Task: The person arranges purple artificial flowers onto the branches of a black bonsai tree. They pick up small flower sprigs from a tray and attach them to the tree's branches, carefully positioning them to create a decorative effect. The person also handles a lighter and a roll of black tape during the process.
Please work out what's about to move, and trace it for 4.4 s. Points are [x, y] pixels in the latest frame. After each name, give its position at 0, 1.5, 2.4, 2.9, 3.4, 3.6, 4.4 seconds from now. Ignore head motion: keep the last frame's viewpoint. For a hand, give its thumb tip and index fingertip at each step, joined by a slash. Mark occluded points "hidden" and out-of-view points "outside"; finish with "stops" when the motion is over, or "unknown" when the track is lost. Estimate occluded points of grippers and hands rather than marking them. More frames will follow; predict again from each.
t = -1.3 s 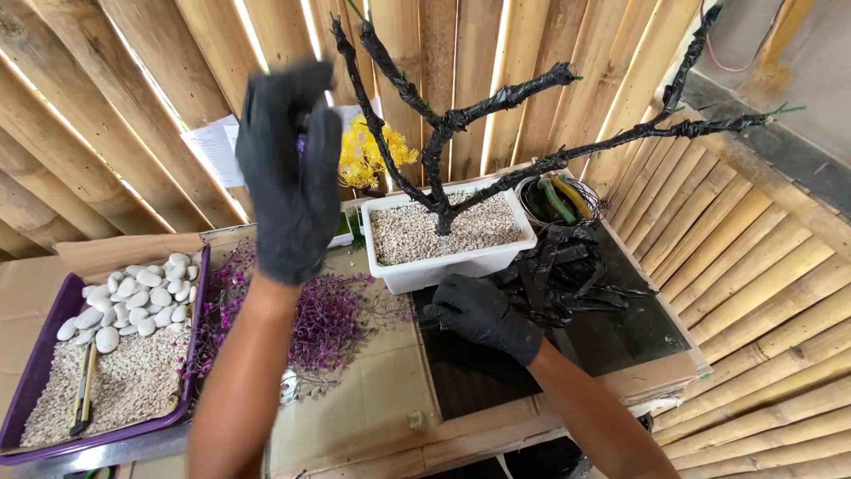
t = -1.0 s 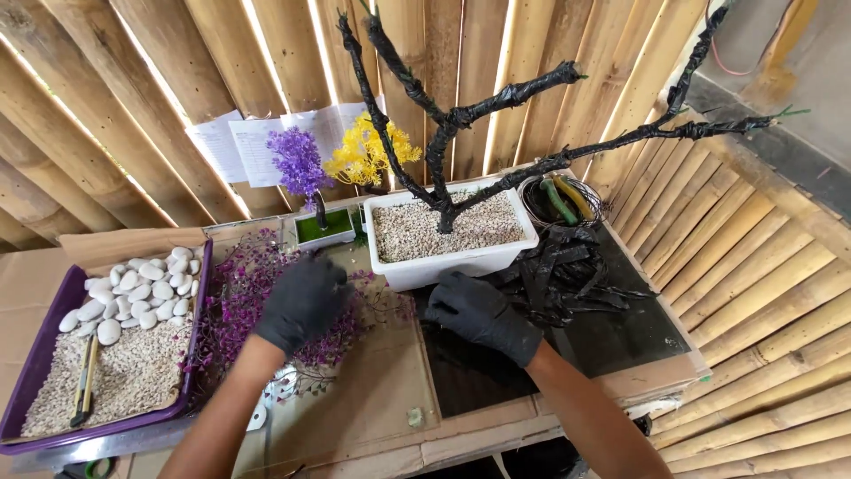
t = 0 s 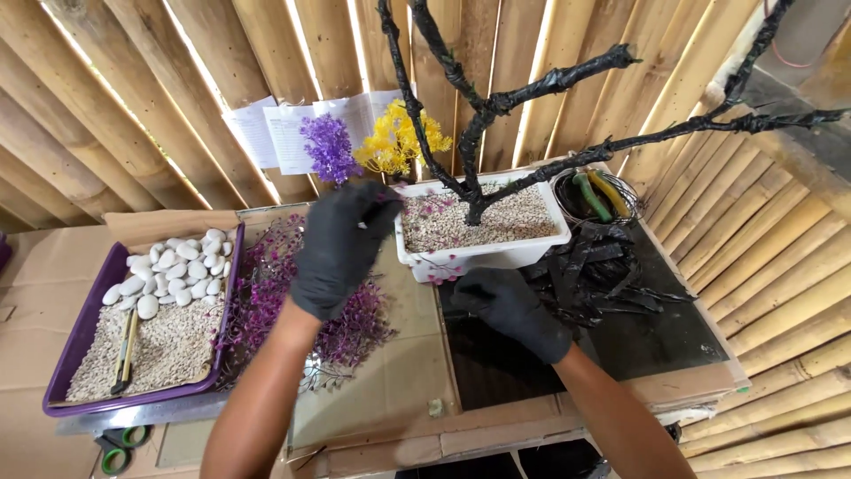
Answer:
purple flower sprig: [428, 226] [485, 269] [602, 226] [622, 222] [642, 200] [639, 207] [628, 217]
left hand: [401, 210]/[399, 199] [449, 278]/[442, 268] [561, 243]/[564, 234] [562, 247]/[568, 230] [582, 244]/[580, 228] [580, 250]/[577, 243] [578, 267]/[580, 258]
right hand: [452, 298]/[454, 282] [472, 282]/[474, 272] [552, 238]/[566, 226] [572, 228]/[589, 218] [604, 254]/[608, 211] [576, 239]/[587, 217] [566, 242]/[578, 237]

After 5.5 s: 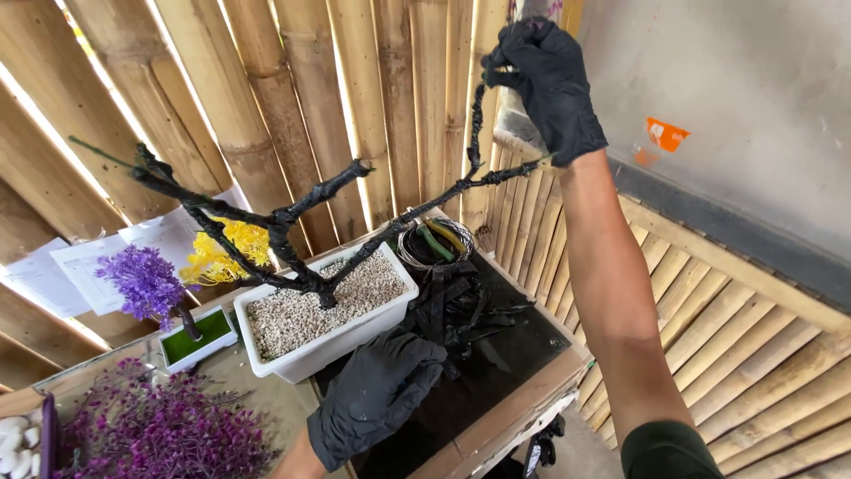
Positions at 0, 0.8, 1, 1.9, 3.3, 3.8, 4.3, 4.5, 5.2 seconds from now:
purple flower sprig: [532, 16] [526, 15] [532, 10] [528, 4] [506, 14] [518, 15] [513, 21] [518, 22] [532, 21]
left hand: [434, 367]/[444, 354] [436, 369]/[439, 355] [441, 372]/[444, 355] [484, 115]/[469, 94] [480, 95]/[491, 79] [486, 91]/[491, 81] [498, 92]/[493, 87] [503, 94]/[493, 91] [506, 90]/[492, 87]
right hand: [505, 42]/[506, 41] [496, 47]/[495, 49] [494, 44]/[496, 48] [496, 53]/[498, 50] [496, 52]/[499, 62] [498, 55]/[493, 58] [504, 57]/[504, 66] [514, 59]/[517, 74] [500, 56]/[511, 70]

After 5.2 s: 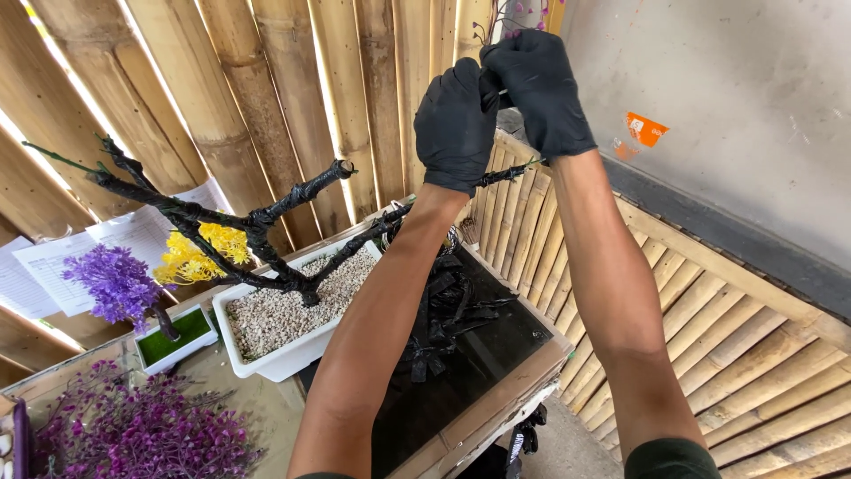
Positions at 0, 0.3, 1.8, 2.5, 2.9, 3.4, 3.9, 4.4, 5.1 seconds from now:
purple flower sprig: [516, 17] [525, 14] [549, 57] [512, 21] [493, 17] [491, 21] [493, 26] [491, 15] [486, 7]
left hand: [489, 87]/[476, 84] [485, 88]/[475, 82] [474, 76]/[477, 84] [472, 80]/[478, 83] stops
right hand: [484, 52]/[495, 68] [486, 49]/[481, 57] [499, 55]/[503, 37] [487, 46]/[492, 65] [492, 50]/[488, 60] [489, 50]/[486, 64] stops

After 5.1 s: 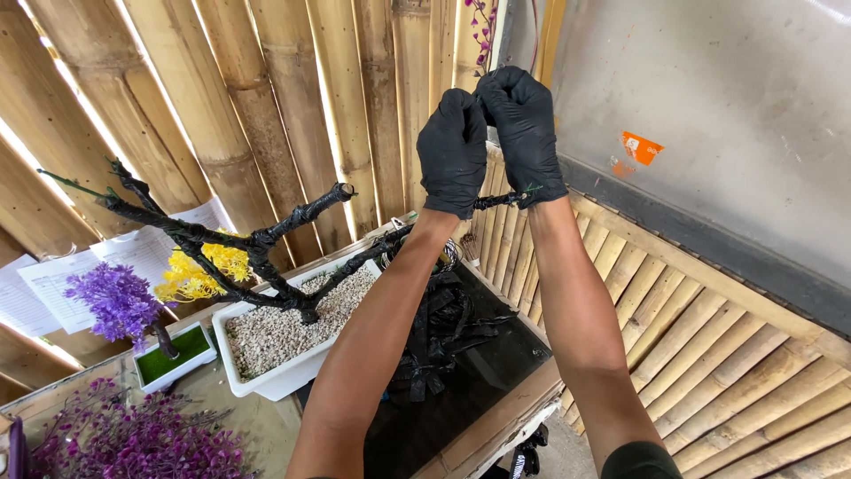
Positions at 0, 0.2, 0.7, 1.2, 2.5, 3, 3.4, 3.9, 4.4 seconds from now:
purple flower sprig: [483, 33] [481, 33] [488, 32] [485, 34] [486, 62] [482, 60] [478, 79] hidden hidden
left hand: [466, 107]/[473, 118] [464, 105]/[472, 124] [469, 106]/[474, 115] [473, 106]/[463, 101] [479, 112]/[462, 87] [482, 117]/[460, 89] [509, 259]/[497, 208] [309, 445]/[299, 412] [220, 470]/[200, 462]
right hand: [482, 82]/[484, 90] [482, 83]/[481, 88] [481, 85]/[479, 94] [482, 66]/[483, 76] [489, 74]/[491, 91] [505, 69]/[487, 69] [544, 164]/[532, 157] [390, 381]/[393, 371] [341, 416]/[352, 397]

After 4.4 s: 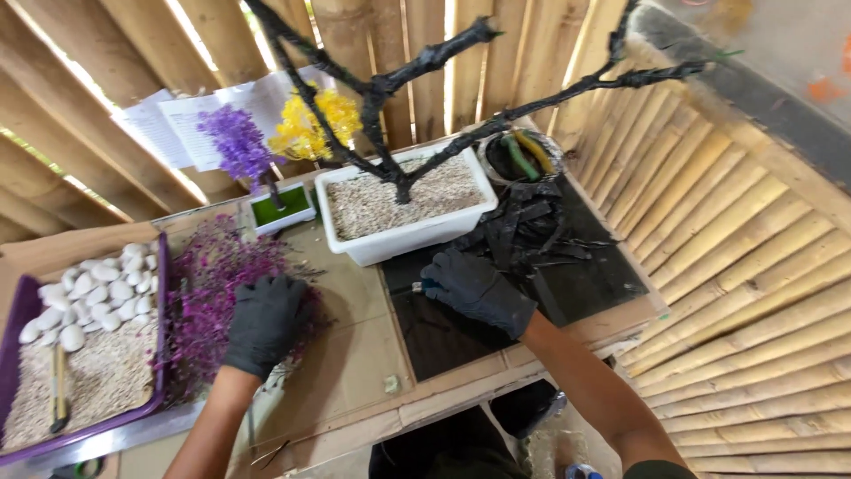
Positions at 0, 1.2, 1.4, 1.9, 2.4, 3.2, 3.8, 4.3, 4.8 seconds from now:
purple flower sprig: hidden [229, 246] [205, 236] [266, 256] [395, 283] [469, 223] [531, 202] [608, 141] outside
blue lighter: [425, 286] hidden hidden hidden hidden [446, 285] stops
left hand: [313, 307]/[298, 297] [227, 242]/[232, 237] [183, 219]/[192, 204] [257, 252]/[262, 226] [373, 274]/[388, 266] [455, 198]/[464, 171] [524, 189]/[537, 159] [561, 164]/[551, 118] [569, 167]/[583, 128]
right hand: [420, 291]/[432, 277] [388, 293]/[399, 285] [397, 288]/[396, 280] [392, 288]/[403, 282] [386, 300]/[382, 278] [423, 246]/[427, 242] [562, 191]/[538, 174] [627, 144]/[628, 144] outside

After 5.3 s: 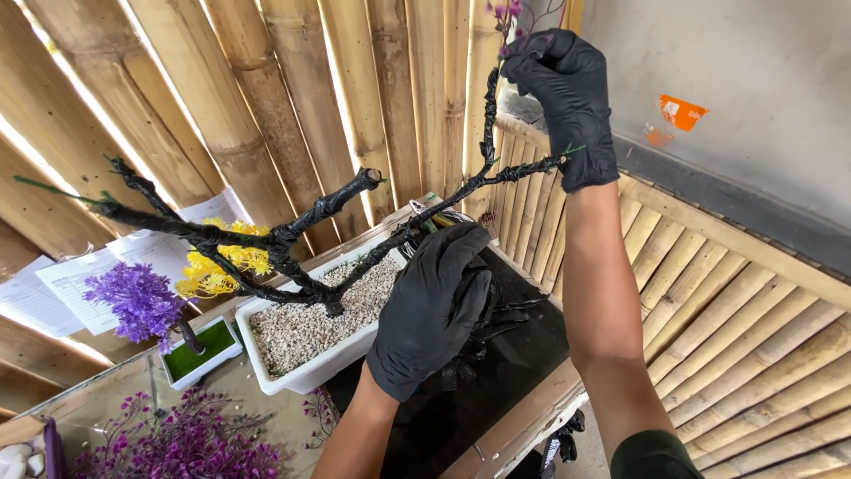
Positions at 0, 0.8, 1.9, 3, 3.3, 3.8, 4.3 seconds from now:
purple flower sprig: [529, 27] [481, 10] [460, 11] [462, 20] [465, 23] [468, 18] [465, 10]
left hand: [485, 279]/[484, 234] [482, 122]/[486, 104] [473, 42]/[482, 38] [472, 45]/[480, 38] [477, 46]/[485, 38] [488, 45]/[489, 48] [479, 49]/[484, 43]
right hand: [511, 58]/[531, 59] [509, 53]/[512, 48] [498, 80]/[498, 69] [493, 87]/[512, 80] [495, 88]/[512, 81] [497, 90]/[508, 74] [502, 82]/[500, 73]

